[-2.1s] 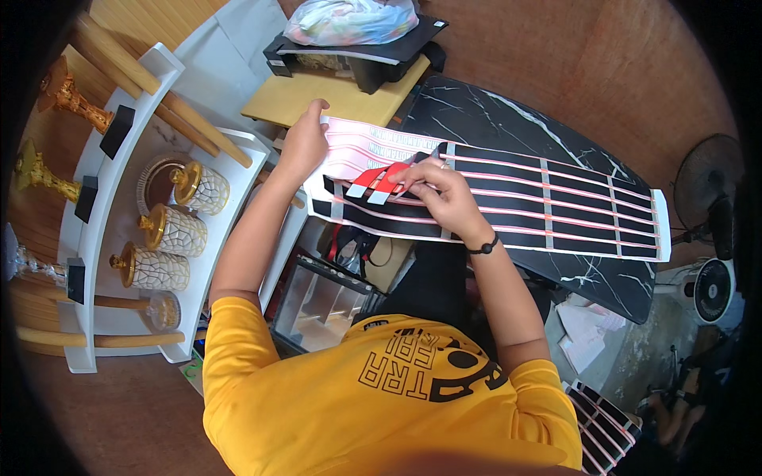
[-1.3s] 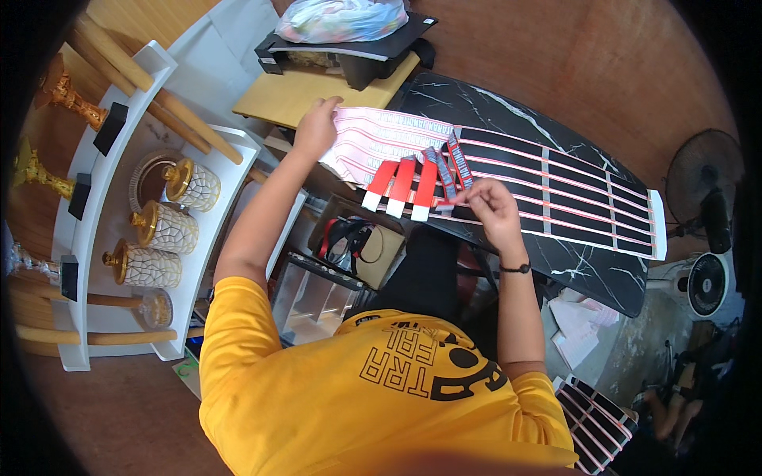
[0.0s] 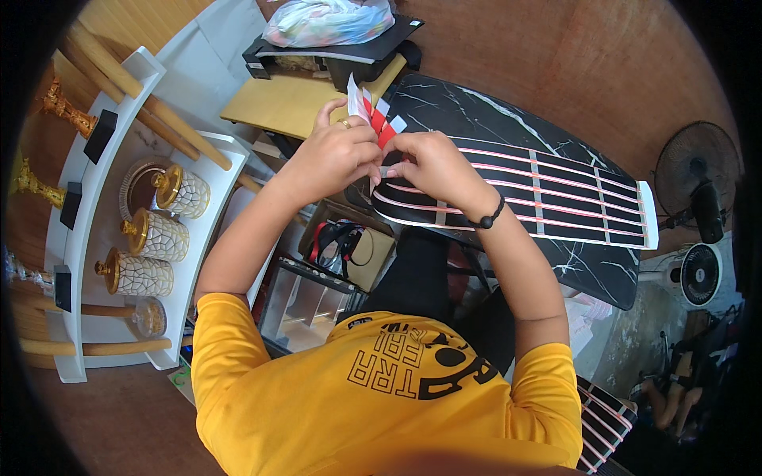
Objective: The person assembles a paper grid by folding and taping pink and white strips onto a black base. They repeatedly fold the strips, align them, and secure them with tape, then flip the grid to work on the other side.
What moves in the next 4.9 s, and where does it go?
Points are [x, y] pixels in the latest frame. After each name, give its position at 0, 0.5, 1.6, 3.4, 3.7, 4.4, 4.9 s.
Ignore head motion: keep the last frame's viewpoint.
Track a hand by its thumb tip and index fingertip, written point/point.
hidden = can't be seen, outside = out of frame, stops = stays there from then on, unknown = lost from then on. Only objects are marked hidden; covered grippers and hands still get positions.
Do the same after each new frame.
long white paper sheet with black ribbon strips: [500, 187] [503, 190] [482, 185] [499, 197] stops
clear tape strip with pink marks: [316, 199] [316, 199] [316, 199] [356, 179] [347, 174] [352, 179] [353, 183]
left hand: [376, 173]/[372, 164] [352, 166]/[353, 159] [269, 178]/[282, 169] [358, 124]/[351, 122] [362, 124]/[351, 117] [355, 133]/[349, 131] [366, 152]/[355, 154]
right hand: [389, 177]/[389, 159] [423, 150]/[425, 143] [449, 192]/[455, 165] [381, 146]/[377, 143] [397, 139]/[396, 139] [405, 169]/[405, 167] [403, 159]/[403, 158]

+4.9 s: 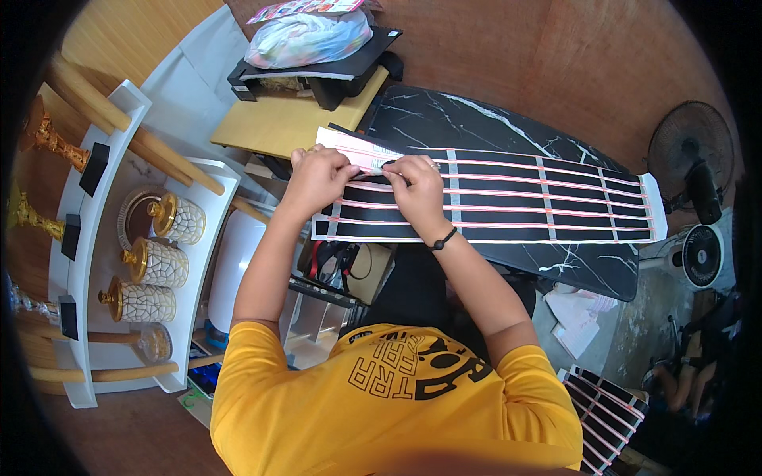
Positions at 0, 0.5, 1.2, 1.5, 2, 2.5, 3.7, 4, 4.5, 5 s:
long white paper sheet with black ribbon strips: [488, 196] [486, 201] [489, 196] [487, 199] [484, 197] [488, 194] [472, 184] [472, 184] [472, 188] [466, 184]
clear tape strip with pink marks: [341, 202] [340, 199] [348, 180] [350, 186] [337, 196] [361, 184] [362, 198] [429, 208] [393, 185] [395, 196]
left hand: [353, 169]/[343, 172] [330, 135]/[323, 135] [335, 153]/[325, 160] [330, 140]/[322, 136] [328, 188]/[328, 175] [350, 165]/[339, 155] [321, 182]/[303, 174] [308, 182]/[300, 176] [357, 207]/[340, 190] [330, 203]/[321, 182]
right hand: [389, 174]/[389, 173] [395, 198]/[396, 198] [387, 203]/[387, 202] [413, 192]/[416, 192] [384, 183]/[387, 182] [406, 221]/[408, 220] [427, 207]/[435, 209] [479, 218]/[489, 221] [431, 180]/[443, 182] [455, 183]/[462, 184]

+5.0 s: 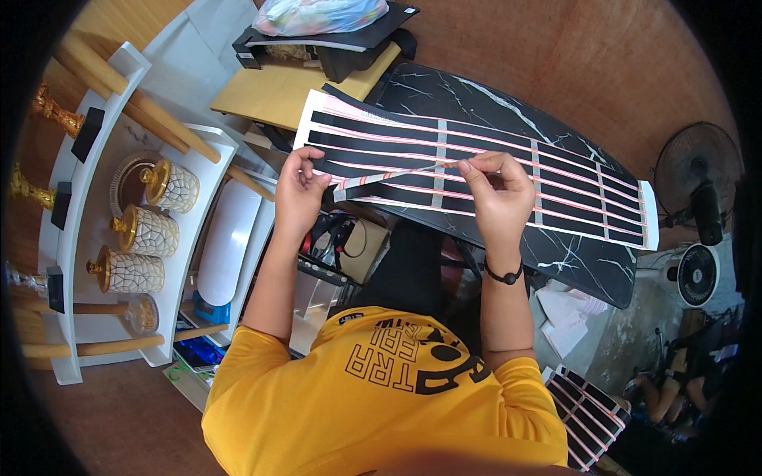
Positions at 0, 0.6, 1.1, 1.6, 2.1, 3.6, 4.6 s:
clear tape strip with pink marks: [399, 174] [508, 187] [420, 161] [416, 160] [531, 175] [264, 347] [268, 400]
left hand: [330, 177]/[322, 155] [390, 171]/[372, 141] [376, 206]/[355, 176] [347, 181]/[331, 169] [298, 160]/[282, 149] [266, 353]/[260, 354] [290, 400]/[288, 402]
right hand: [464, 167]/[471, 168] [502, 191]/[511, 191] [455, 173]/[469, 169] [475, 168]/[483, 167] [563, 200]/[568, 207] [519, 201]/[510, 192] [535, 207]/[526, 199]

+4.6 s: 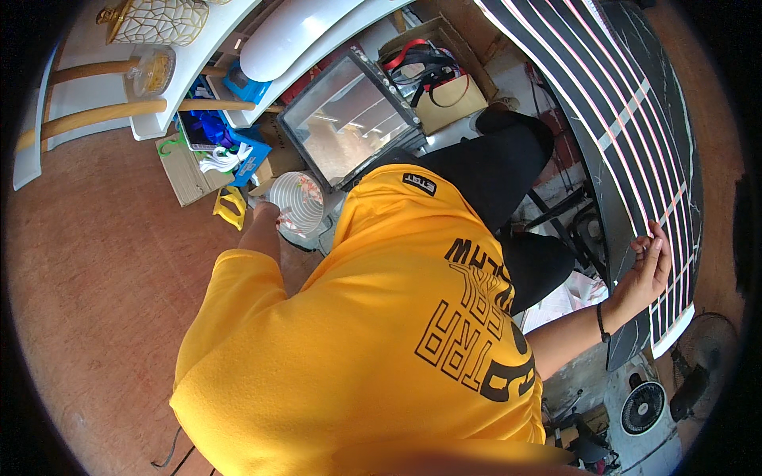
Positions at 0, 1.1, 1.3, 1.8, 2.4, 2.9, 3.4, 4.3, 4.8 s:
long white paper sheet with black ribbon strips: [635, 143] [738, 268] [727, 266] [690, 183] [672, 163] [674, 166] [683, 182] [681, 198] [681, 199]
left hand: [278, 211]/[274, 212] [436, 27]/[427, 22] [587, 54]/[596, 52] [620, 59]/[634, 63] [631, 68]/[634, 69] [630, 68]/[633, 69] [633, 74]/[638, 72] [641, 86]/[640, 80] [641, 78]/[642, 71]
right hand: [659, 243]/[657, 226] [583, 475]/outside [609, 364]/[626, 344] [654, 143]/[652, 127] [648, 89]/[645, 91] [632, 86]/[646, 95] [637, 84]/[641, 93] [636, 86]/[640, 90] [641, 89]/[643, 89]

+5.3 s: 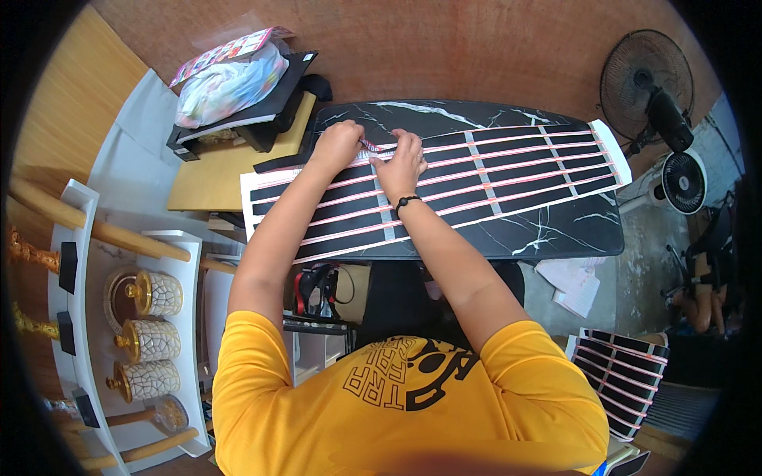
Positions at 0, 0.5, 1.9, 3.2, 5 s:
clear tape strip with pink marks: [385, 202] [384, 202] [387, 204] [383, 198] [368, 213]
left hand: [358, 143]/[358, 138] [368, 156]/[373, 146] [372, 173]/[370, 173] [365, 171]/[364, 169] [339, 233]/[338, 234]
right hand: [374, 161]/[395, 132] [401, 152]/[403, 138] [383, 157]/[387, 156] [392, 170]/[389, 164] [386, 185]/[389, 183]

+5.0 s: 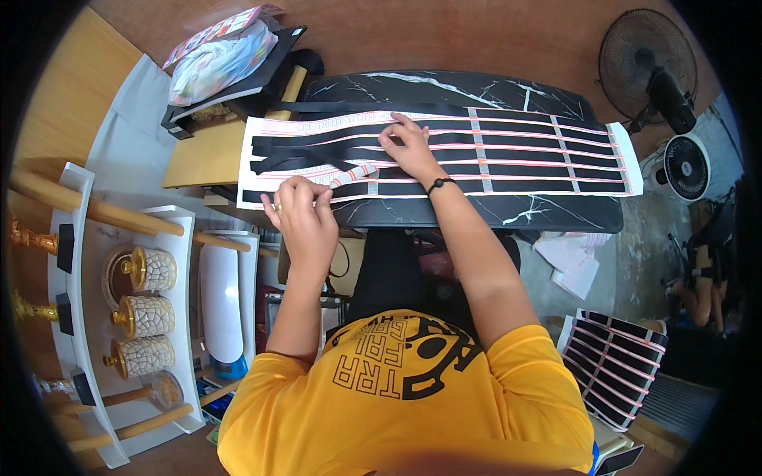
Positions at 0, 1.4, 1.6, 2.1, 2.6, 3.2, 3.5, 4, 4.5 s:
clear tape strip with pink marks: [355, 175] [346, 192] [351, 201] [347, 216] [359, 242] [369, 213] [369, 213] [369, 213] hidden
left hand: [324, 194]/[322, 195] [310, 214]/[305, 215] [311, 232]/[306, 228] [308, 258]/[305, 255] [337, 306]/[334, 301] [325, 313]/[322, 320] [251, 203]/[259, 209] [210, 201]/[202, 205] [429, 125]/[422, 103]
right hand: [376, 150]/[379, 148] [380, 175]/[378, 161] [381, 178]/[379, 167] [382, 176]/[380, 175] [382, 172]/[379, 173] [379, 177]/[376, 171] [398, 161]/[395, 157] [450, 180]/[450, 169] [460, 108]/[455, 104]

